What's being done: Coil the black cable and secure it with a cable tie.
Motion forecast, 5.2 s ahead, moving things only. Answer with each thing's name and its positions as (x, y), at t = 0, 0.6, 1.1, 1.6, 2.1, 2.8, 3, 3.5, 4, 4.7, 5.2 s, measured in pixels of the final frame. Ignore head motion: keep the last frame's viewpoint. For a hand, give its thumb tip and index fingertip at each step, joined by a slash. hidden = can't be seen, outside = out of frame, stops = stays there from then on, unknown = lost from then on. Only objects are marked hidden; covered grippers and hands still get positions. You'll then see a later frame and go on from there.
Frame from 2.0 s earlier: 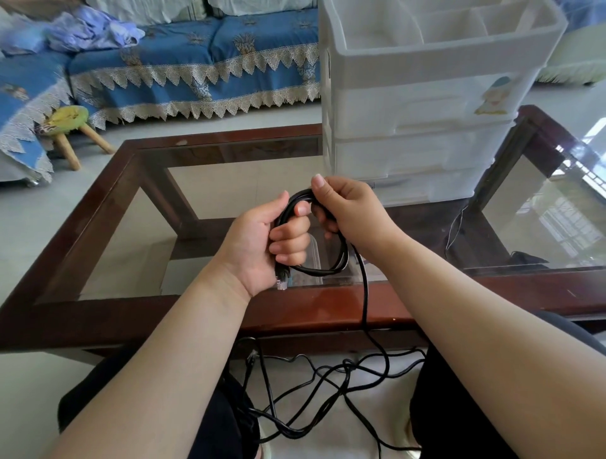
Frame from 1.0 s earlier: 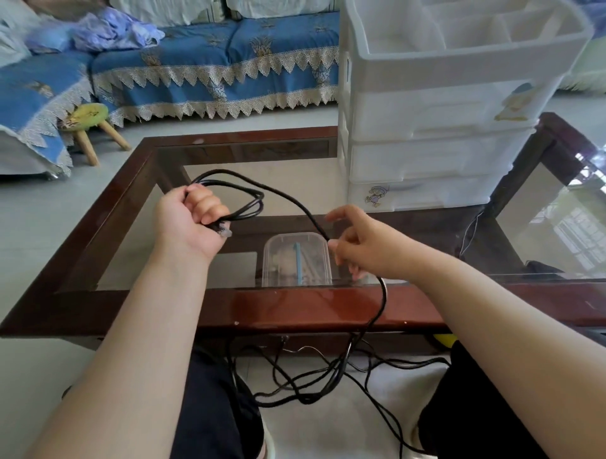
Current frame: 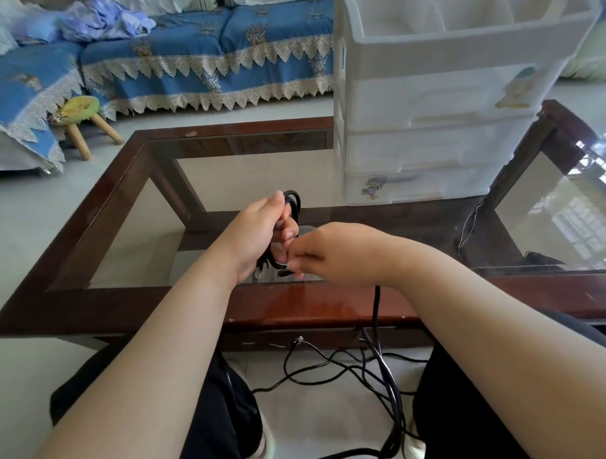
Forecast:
black cable: (282, 267) (300, 279) (340, 295) (335, 289) (346, 285) (294, 229) (270, 222) (242, 212) (245, 194) (262, 222) (282, 231)
left hand: (281, 188)/(286, 219) (306, 214)/(305, 246) (307, 210)/(302, 239) (333, 228)/(315, 255) (325, 196)/(319, 241) (239, 189)/(240, 202) (218, 199)/(218, 205) (171, 182)/(200, 200) (183, 151)/(209, 194) (205, 178)/(224, 200) (228, 177)/(239, 204)
right hand: (288, 258)/(299, 269) (280, 257)/(316, 250) (307, 215)/(328, 222) (335, 212)/(342, 227) (352, 202)/(359, 219) (371, 191)/(304, 241) (346, 223)/(323, 231) (384, 201)/(384, 202) (371, 218)/(361, 222) (360, 238)/(353, 249) (356, 225)/(354, 238)

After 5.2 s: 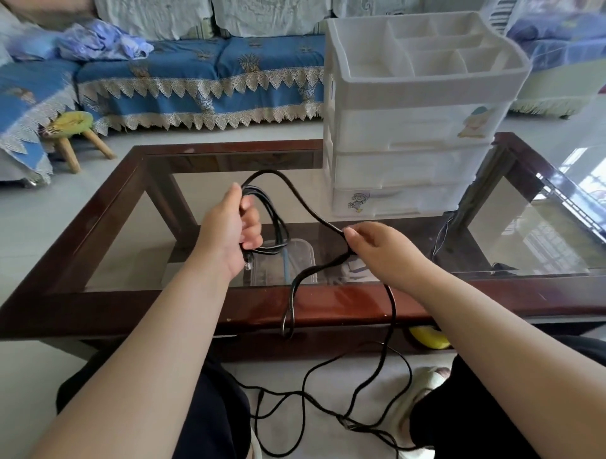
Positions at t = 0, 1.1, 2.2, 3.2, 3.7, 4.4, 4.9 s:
black cable: (280, 235) (258, 234) (268, 221) (309, 287) (307, 281) (290, 231) (329, 268)
left hand: (233, 187)/(243, 210) (204, 203)/(212, 214) (203, 197)/(212, 211) (294, 224)/(300, 262) (310, 221)/(317, 258) (224, 175)/(228, 211) (272, 204)/(275, 236)
right hand: (345, 230)/(343, 242) (331, 288)/(334, 296) (306, 274)/(311, 254) (284, 297)/(294, 283) (294, 281)/(312, 265) (377, 244)/(385, 261) (349, 256)/(340, 219)

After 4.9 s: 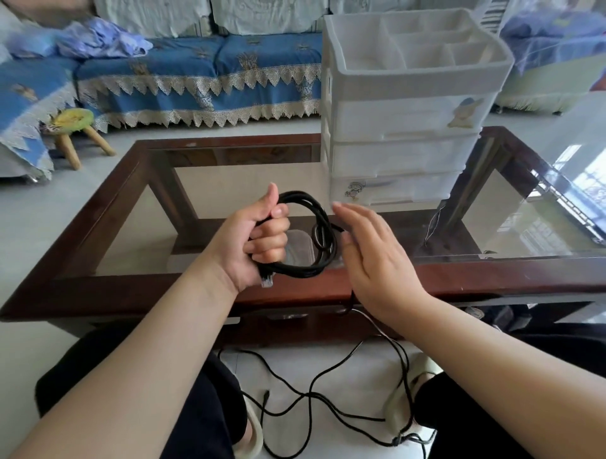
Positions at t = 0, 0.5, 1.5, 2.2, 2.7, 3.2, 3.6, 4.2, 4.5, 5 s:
black cable: (327, 244) (336, 245) (301, 235) (268, 198) (339, 258) (349, 253) (349, 253) (344, 248) (342, 244) (330, 227)
left hand: (275, 186)/(277, 214) (313, 209)/(293, 226) (305, 210)/(284, 231) (264, 171)/(247, 196) (287, 180)/(289, 224) (279, 178)/(295, 220) (292, 184)/(295, 229) (291, 190)/(312, 225) (291, 185)/(298, 219) (266, 182)/(268, 199)
right hand: (345, 233)/(337, 200) (316, 248)/(329, 234) (355, 176)/(313, 226) (355, 196)/(362, 224) (317, 215)/(328, 219) (348, 192)/(329, 225) (383, 179)/(352, 197) (360, 204)/(326, 224) (360, 195)/(332, 212) (339, 195)/(301, 213)

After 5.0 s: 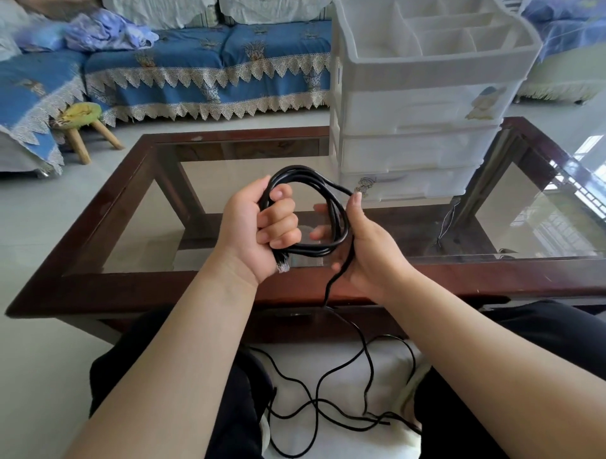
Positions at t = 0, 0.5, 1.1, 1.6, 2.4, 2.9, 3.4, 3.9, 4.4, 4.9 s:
black cable: (340, 227) (253, 203) (299, 180) (330, 231) (353, 291) (337, 291) (338, 285) (355, 276) (343, 267) (276, 214)
left hand: (272, 180)/(274, 198) (192, 192)/(199, 194) (296, 179)/(310, 216) (323, 212)/(319, 250) (320, 227)/(313, 253) (308, 214)/(304, 245) (301, 208)/(300, 252) (293, 196)/(309, 250) (298, 202)/(290, 242) (200, 179)/(207, 204)
right hand: (349, 193)/(309, 211) (316, 261)/(323, 264) (312, 262)/(322, 274) (310, 277)/(310, 279) (304, 230)/(344, 229) (308, 214)/(318, 247) (311, 207)/(314, 248) (322, 191)/(320, 225) (331, 184)/(327, 205) (302, 270)/(301, 291)

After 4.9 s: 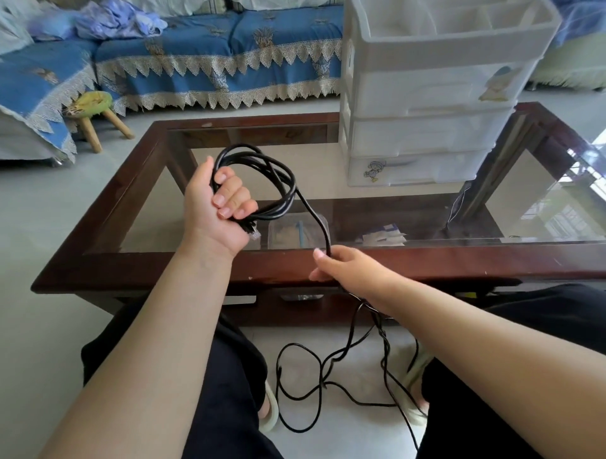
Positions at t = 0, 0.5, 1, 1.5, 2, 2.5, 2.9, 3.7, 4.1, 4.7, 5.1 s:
black cable: (288, 193) (275, 202) (317, 224) (331, 279) (356, 271) (354, 269) (354, 273) (352, 262) (346, 244) (342, 267) (352, 268)
left hand: (215, 157)/(222, 181) (209, 166)/(233, 189) (304, 176)/(305, 223) (333, 197)/(335, 245) (342, 196)/(337, 244) (335, 205)/(335, 257) (356, 234)/(347, 253) (329, 221)/(301, 238) (318, 193)/(293, 215) (332, 254)/(306, 263) (332, 251)/(302, 253)
right hand: (312, 249)/(311, 270) (339, 246)/(343, 251) (308, 290)/(318, 300) (313, 258)/(322, 265) (326, 234)/(338, 214) (331, 235)/(340, 223) (331, 230)/(358, 229) (392, 186)/(385, 194) (364, 203)/(347, 204) (372, 214)/(377, 214) (371, 236)/(396, 230)

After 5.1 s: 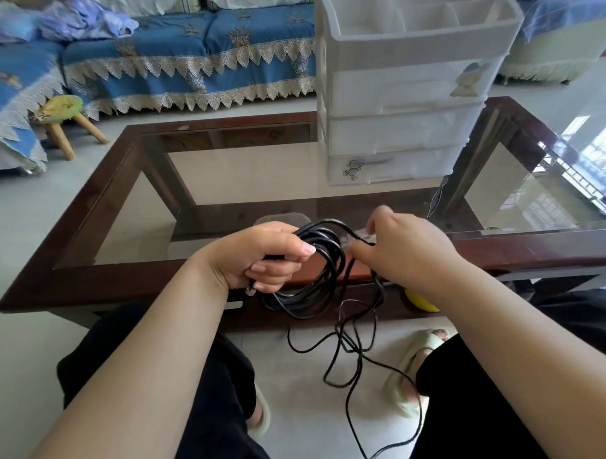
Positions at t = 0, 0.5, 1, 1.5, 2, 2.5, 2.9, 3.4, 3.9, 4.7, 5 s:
black cable: (332, 270) (308, 236) (314, 245) (270, 216) (281, 209) (297, 203) (250, 201) (233, 197) (271, 204) (277, 188) (287, 197)
left hand: (310, 254)/(279, 259) (263, 184)/(252, 212) (245, 170)/(250, 221) (179, 149)/(205, 194) (212, 173)/(211, 195) (231, 166)/(250, 195) (183, 181)/(191, 193) (164, 180)/(177, 190) (211, 164)/(233, 191) (291, 188)/(291, 223) (303, 204)/(293, 237)
right hand: (351, 236)/(376, 229) (380, 219)/(360, 227) (348, 234)/(335, 226) (319, 260)/(330, 276) (342, 231)/(339, 241) (303, 237)/(293, 258) (293, 278)/(288, 270) (329, 300)/(332, 308) (316, 271)/(329, 284) (286, 281)/(304, 293) (287, 269)/(290, 295)

